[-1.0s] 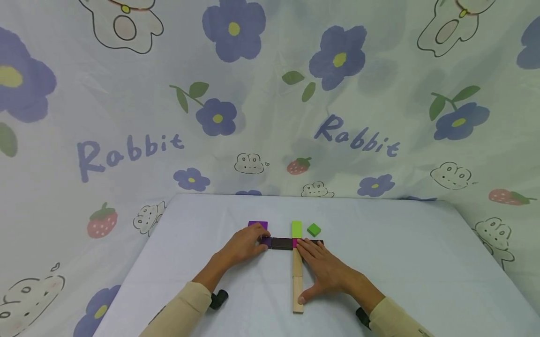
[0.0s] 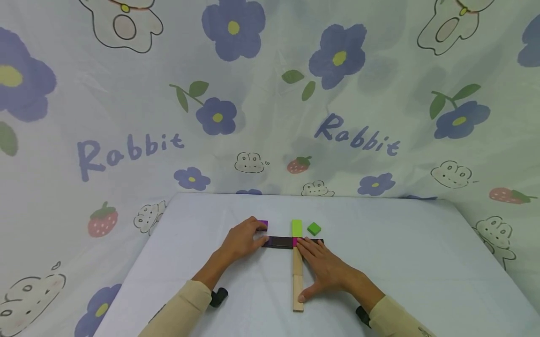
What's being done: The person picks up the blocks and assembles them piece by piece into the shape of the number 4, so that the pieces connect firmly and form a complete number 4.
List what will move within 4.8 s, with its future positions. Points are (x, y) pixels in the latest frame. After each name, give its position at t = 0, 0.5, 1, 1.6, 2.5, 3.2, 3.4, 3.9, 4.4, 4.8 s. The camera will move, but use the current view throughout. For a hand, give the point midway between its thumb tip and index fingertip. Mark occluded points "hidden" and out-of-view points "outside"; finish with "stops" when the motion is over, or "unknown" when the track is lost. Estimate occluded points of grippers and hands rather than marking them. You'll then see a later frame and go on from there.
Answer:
left hand: (258, 236) (250, 222) (247, 223) (249, 226) (252, 223) (261, 219) (262, 221) (262, 224) stops

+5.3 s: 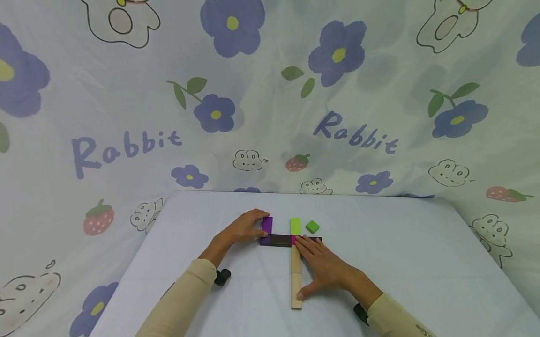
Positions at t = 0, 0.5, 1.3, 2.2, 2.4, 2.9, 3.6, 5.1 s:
left hand: (259, 227) (259, 227) (260, 226) (280, 270) (280, 270) unknown

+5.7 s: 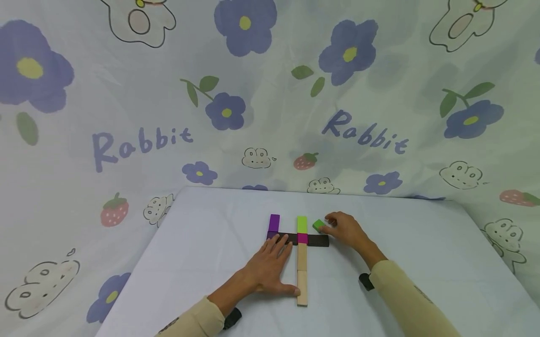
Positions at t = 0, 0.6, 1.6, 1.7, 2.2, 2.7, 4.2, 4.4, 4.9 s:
small green square block: (319, 226) (319, 223) (315, 214) (313, 212) (300, 207) (287, 205) (273, 211) stops
right hand: (315, 226) (313, 226) (308, 217) (307, 215) (292, 209) (279, 208) (264, 212) stops

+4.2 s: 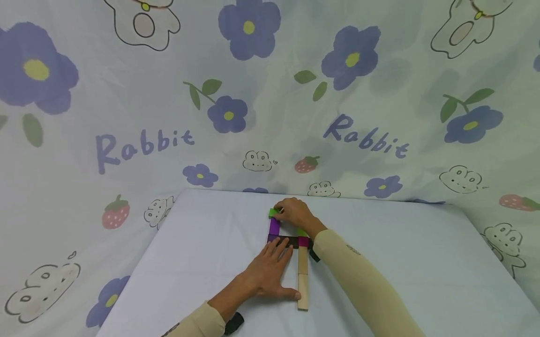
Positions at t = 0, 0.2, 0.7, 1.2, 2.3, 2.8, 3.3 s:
right hand: (264, 214) (264, 215) (264, 215) (265, 214) (266, 213) (271, 212) (285, 216)

